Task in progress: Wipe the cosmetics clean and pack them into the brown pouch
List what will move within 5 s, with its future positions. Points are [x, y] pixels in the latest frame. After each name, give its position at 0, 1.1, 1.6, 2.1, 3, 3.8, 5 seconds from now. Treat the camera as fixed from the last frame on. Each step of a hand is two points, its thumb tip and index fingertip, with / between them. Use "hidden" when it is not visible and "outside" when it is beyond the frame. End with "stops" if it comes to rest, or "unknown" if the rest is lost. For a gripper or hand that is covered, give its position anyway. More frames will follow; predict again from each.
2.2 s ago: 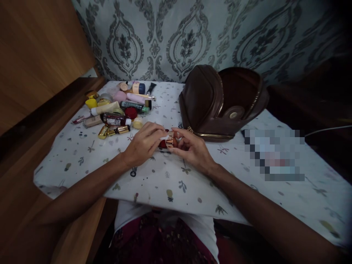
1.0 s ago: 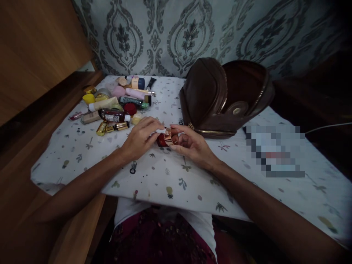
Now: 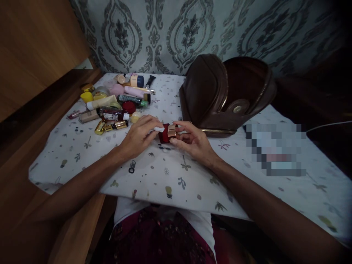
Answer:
red jar with rose-gold lid: [168, 133] [167, 139] [165, 138] [166, 131] [170, 131] [172, 134] [180, 134]
white wipe: [158, 130] [156, 133] [159, 136] [158, 133] [154, 127] [151, 130] [157, 140]
left hand: [157, 129]/[164, 129] [156, 133]/[163, 135] [158, 135]/[166, 137] [157, 133]/[163, 134] [157, 128]/[163, 127] [156, 122]/[154, 122] [161, 131]/[162, 123]
right hand: [170, 141]/[172, 124] [171, 147]/[167, 126] [169, 136]/[168, 127] [167, 125]/[170, 130] [176, 126]/[173, 129] [164, 142]/[172, 125] [168, 144]/[178, 125]

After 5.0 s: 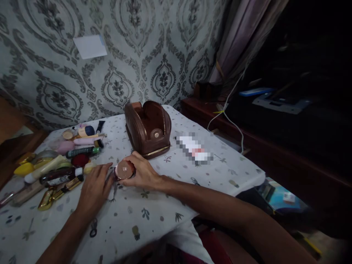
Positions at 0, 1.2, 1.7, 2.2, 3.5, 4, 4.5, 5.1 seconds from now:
white wipe: [112, 183] [118, 173] [117, 173] [117, 172] [69, 169] [44, 152] [73, 154] [101, 174]
frosted jar with gold lid: [44, 157] [44, 157] [44, 157] [44, 157] [44, 157] [60, 160] [81, 164] [117, 165]
left hand: [112, 174]/[112, 165] [119, 172]/[122, 167] [119, 172]/[122, 166] [119, 172]/[122, 167] [63, 157]/[67, 152] [63, 154]/[49, 152] [85, 156]/[74, 147] [97, 157]/[101, 158]

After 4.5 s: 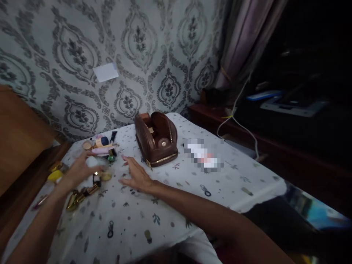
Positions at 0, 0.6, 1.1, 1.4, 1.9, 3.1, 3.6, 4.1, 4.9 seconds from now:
white wipe: [93, 162] [116, 180] [119, 180] [123, 179] [123, 180] [122, 178] [125, 177] [116, 186] [118, 182]
frosted jar with gold lid: [99, 171] [129, 172] [133, 177] [132, 179] [132, 180] [135, 169] [135, 175] [130, 181] [132, 173]
left hand: [103, 163]/[94, 156] [112, 165]/[116, 166] [121, 177]/[125, 174] [123, 179]/[128, 174] [122, 176]/[127, 171] [122, 177]/[124, 178] [125, 178]/[126, 176] [116, 172]/[117, 176] [118, 173]/[118, 175]
right hand: [119, 182]/[119, 158] [123, 185]/[127, 171] [123, 189]/[126, 177] [126, 191]/[124, 177] [127, 188]/[124, 178] [129, 179]/[132, 167] [130, 183]/[127, 170] [129, 188]/[118, 179] [127, 184]/[129, 169]

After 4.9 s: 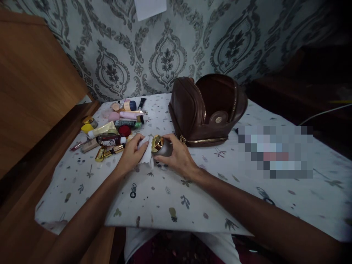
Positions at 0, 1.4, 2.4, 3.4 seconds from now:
white wipe: [147, 151] [144, 150] [149, 151] [157, 147]
frosted jar with gold lid: [162, 146] [157, 157] [161, 144] [169, 138]
left hand: [149, 141]/[147, 144] [151, 141]/[155, 144] [154, 145]/[154, 135] [155, 147]/[160, 133]
right hand: [156, 156]/[160, 140] [154, 171]/[151, 152] [154, 156]/[155, 136] [162, 147]/[166, 132]

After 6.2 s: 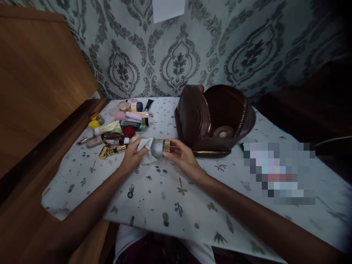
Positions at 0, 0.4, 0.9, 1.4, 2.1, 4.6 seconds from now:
white wipe: [145, 149] [146, 150] [152, 150] [145, 152] [147, 163] [133, 142]
left hand: [150, 146]/[150, 143] [147, 150]/[153, 151] [148, 154]/[158, 148] [149, 154]/[155, 148] [154, 156]/[154, 152] [137, 138]/[138, 131]
right hand: [162, 153]/[164, 142] [171, 144]/[168, 146] [169, 146]/[164, 148] [163, 156]/[162, 146] [166, 156]/[166, 142] [202, 92]/[203, 100]

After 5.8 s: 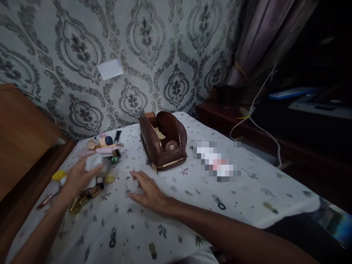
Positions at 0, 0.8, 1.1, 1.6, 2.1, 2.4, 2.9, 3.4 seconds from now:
white wipe: [93, 163] [113, 190] [117, 189] [124, 187] [123, 185] [134, 183] [115, 188] [128, 199]
dark jar with gold lid: [102, 170] [134, 184] [138, 187] [135, 186] [135, 185] [140, 186] [132, 186] [136, 180]
left hand: [101, 163]/[98, 158] [115, 179]/[113, 179] [129, 176]/[133, 167] [122, 181]/[126, 166] [123, 187]/[125, 182] [134, 185]/[133, 188] [118, 189]/[118, 185] [121, 204]/[130, 193]
right hand: [128, 196]/[128, 173] [130, 200]/[131, 169] [128, 201]/[130, 166] [127, 192]/[126, 187] [128, 201]/[129, 173] [130, 198]/[131, 182] [129, 200]/[129, 184] [130, 190]/[134, 179]

